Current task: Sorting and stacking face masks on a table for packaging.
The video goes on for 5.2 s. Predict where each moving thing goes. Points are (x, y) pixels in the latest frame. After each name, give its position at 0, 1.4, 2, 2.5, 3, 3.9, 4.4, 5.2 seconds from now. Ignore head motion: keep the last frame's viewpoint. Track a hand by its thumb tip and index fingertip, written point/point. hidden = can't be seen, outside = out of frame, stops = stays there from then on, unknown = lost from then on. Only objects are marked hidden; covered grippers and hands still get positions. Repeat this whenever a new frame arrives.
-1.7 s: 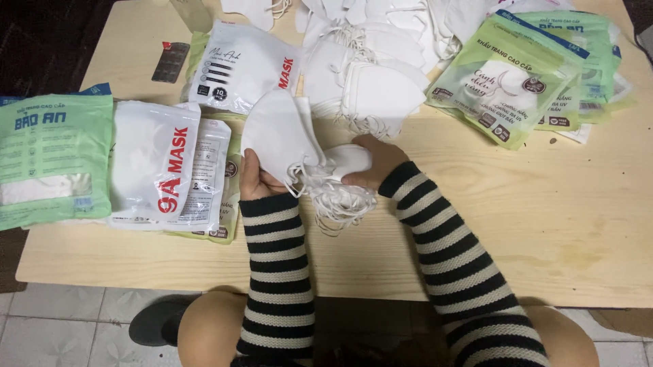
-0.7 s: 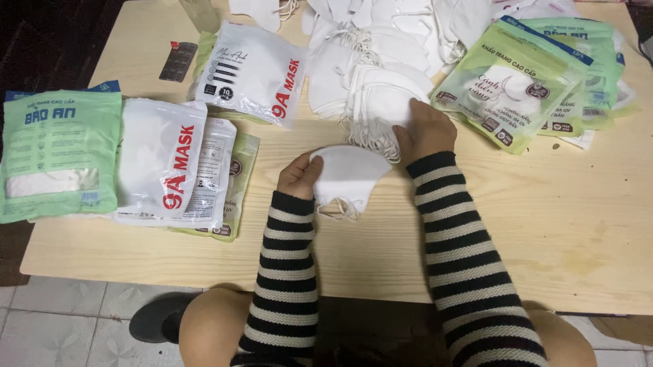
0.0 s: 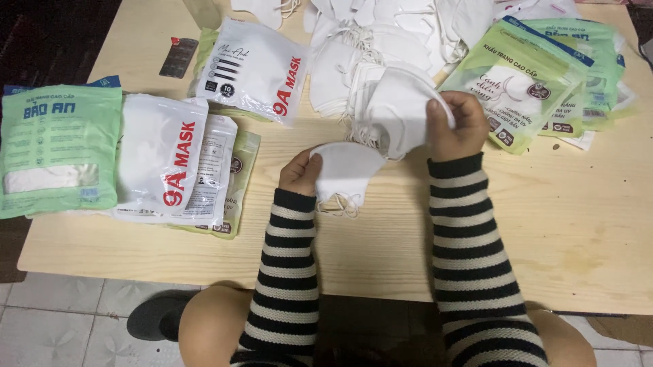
white folded face mask: hidden (395, 108) (394, 110) (396, 118) (348, 164) hidden hidden hidden
white folded face mask: hidden hidden hidden hidden hidden (395, 108) (400, 113) (349, 159)
right hand: (433, 96)/(442, 93) (399, 130)/(436, 89) (414, 120)/(426, 109) (432, 100)/(441, 99) (365, 143)/(372, 141) (401, 129)/(437, 90) (426, 106)/(431, 106) (370, 144)/(374, 142)

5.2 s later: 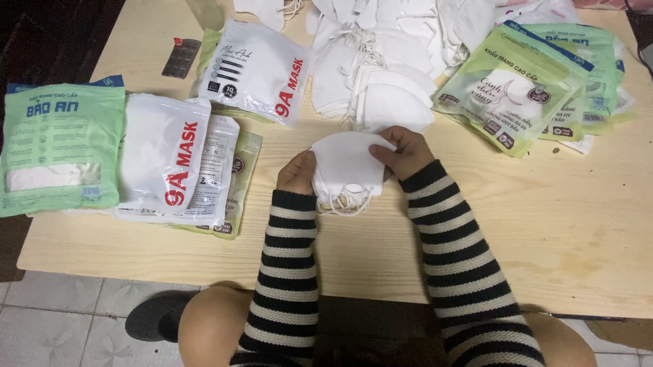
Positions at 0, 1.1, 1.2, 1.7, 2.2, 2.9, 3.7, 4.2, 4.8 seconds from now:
white folded face mask: hidden (393, 112) (392, 113) (367, 152) (350, 168) hidden hidden hidden hidden
white folded face mask: hidden hidden hidden hidden hidden (390, 115) (364, 156) (351, 166) (362, 159)
right hand: (370, 146)/(374, 144) (406, 132)/(433, 99) (416, 120)/(426, 110) (391, 130)/(396, 125) (371, 146)/(374, 144) (412, 120)/(425, 112) (397, 128)/(402, 116) (379, 142)/(379, 137) (388, 133)/(387, 127)

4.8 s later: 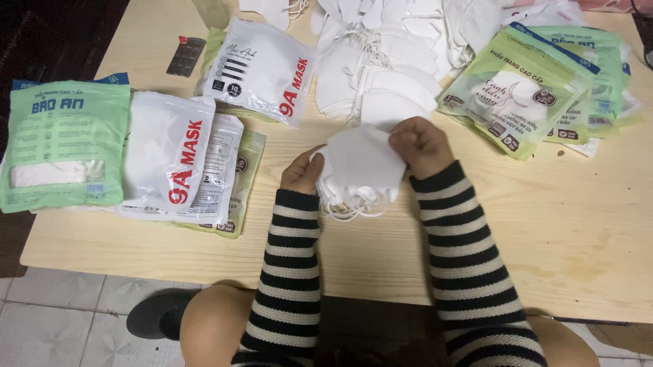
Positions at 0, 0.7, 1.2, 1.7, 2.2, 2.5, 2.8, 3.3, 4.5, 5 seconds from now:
white folded face mask: hidden (393, 113) (390, 116) (392, 126) (355, 162) hidden hidden hidden hidden hidden
left hand: (319, 151)/(321, 143) (326, 160)/(318, 142) (325, 161)/(317, 142) (325, 161)/(314, 141) (320, 157)/(302, 139) (325, 163)/(304, 138) (325, 169)/(305, 139) (324, 165)/(332, 155) (320, 157)/(325, 156) (323, 155)/(326, 155)
right hand: (392, 135)/(391, 128) (405, 131)/(429, 105) (419, 122)/(427, 118) (424, 116)/(429, 115) (382, 147)/(385, 146) (403, 125)/(409, 124) (400, 140)/(429, 106) (423, 113)/(427, 115) (400, 140)/(425, 109) (436, 108)/(442, 107)

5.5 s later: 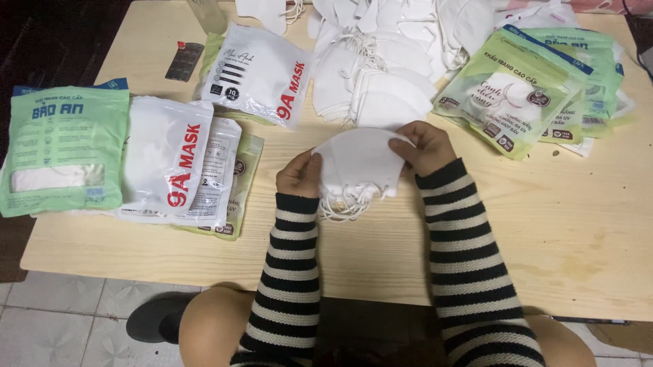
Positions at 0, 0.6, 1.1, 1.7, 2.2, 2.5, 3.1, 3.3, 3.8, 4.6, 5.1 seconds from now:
stack of white face masks: (351, 183) (352, 178) (346, 168) (351, 178) (348, 184) (352, 181) stops
white folded face mask: hidden hidden (392, 115) (388, 120) (378, 145) (356, 168) hidden hidden hidden hidden hidden
white folded face mask: hidden hidden hidden hidden hidden hidden (388, 118) (388, 118) (386, 121) (383, 151) (353, 171)
left hand: (317, 156)/(319, 148) (321, 155)/(320, 147) (307, 152)/(306, 145) (316, 159)/(320, 153) (317, 160)/(320, 152) (321, 157)/(323, 150) (324, 158)/(325, 151) stops
right hand: (393, 141)/(396, 137) (384, 136)/(387, 134) (399, 143)/(430, 106) (419, 124)/(420, 122) (420, 121)/(421, 114) (390, 149)/(388, 147) (405, 134)/(414, 121) (403, 140)/(427, 111) (417, 130)/(417, 126) (408, 126)/(411, 121) (386, 141)/(392, 136)

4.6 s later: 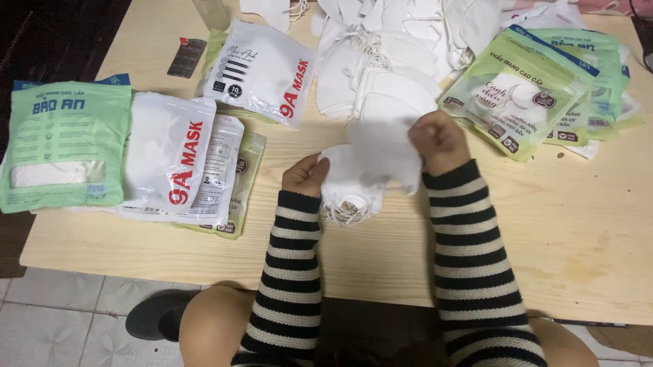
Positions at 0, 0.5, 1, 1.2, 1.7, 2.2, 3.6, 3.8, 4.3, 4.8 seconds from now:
stack of white face masks: (352, 180) (354, 181) (357, 181) (356, 181) (357, 180) (354, 196) (363, 183) (356, 177) (360, 169) (394, 121)
white folded face mask: (386, 151) (355, 171) hidden hidden hidden hidden hidden hidden hidden hidden
white folded face mask: hidden hidden (391, 120) (391, 120) (397, 114) (374, 153) (320, 150) (297, 143) (298, 148) (341, 165)
left hand: (326, 159)/(327, 152) (329, 158)/(329, 154) (328, 166)/(321, 144) (331, 167)/(330, 151) (329, 168)/(332, 159) (329, 157)/(334, 157) (286, 148)/(284, 146) (265, 142)/(274, 142) (264, 144)/(274, 140) (308, 157)/(312, 157)
right hand: (411, 126)/(415, 122) (388, 141)/(394, 136) (403, 142)/(428, 111) (398, 145)/(427, 112) (431, 113)/(433, 114) (419, 124)/(424, 121) (368, 156)/(383, 140) (357, 181)/(374, 148) (363, 171)/(377, 135) (405, 138)/(433, 107)

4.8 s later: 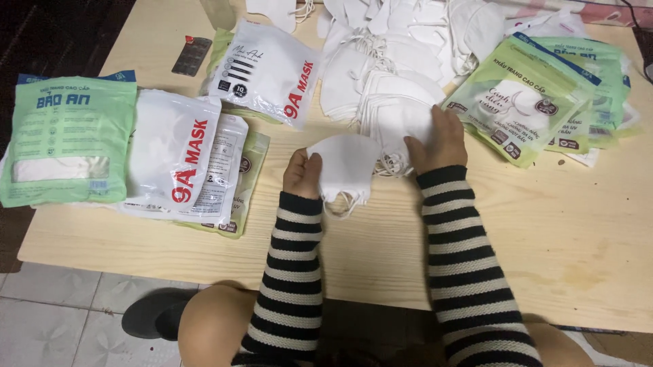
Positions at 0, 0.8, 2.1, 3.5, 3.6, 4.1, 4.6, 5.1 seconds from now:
white folded face mask: hidden hidden (400, 130) (349, 168) (349, 169) hidden hidden hidden
white folded face mask: hidden hidden hidden hidden hidden (400, 132) (403, 128) (436, 147)
left hand: (312, 156)/(316, 156) (310, 150)/(317, 140) (318, 151)/(322, 142) (318, 151)/(325, 144) (326, 155)/(328, 147) (327, 157)/(327, 147) (325, 156)/(324, 147) (319, 156)/(323, 149)
right hand: (409, 140)/(437, 109) (421, 120)/(426, 117) (403, 145)/(428, 115) (357, 168)/(363, 159) (353, 170)/(359, 161) (408, 146)/(426, 118) (430, 116)/(439, 116) (461, 122)/(467, 119)

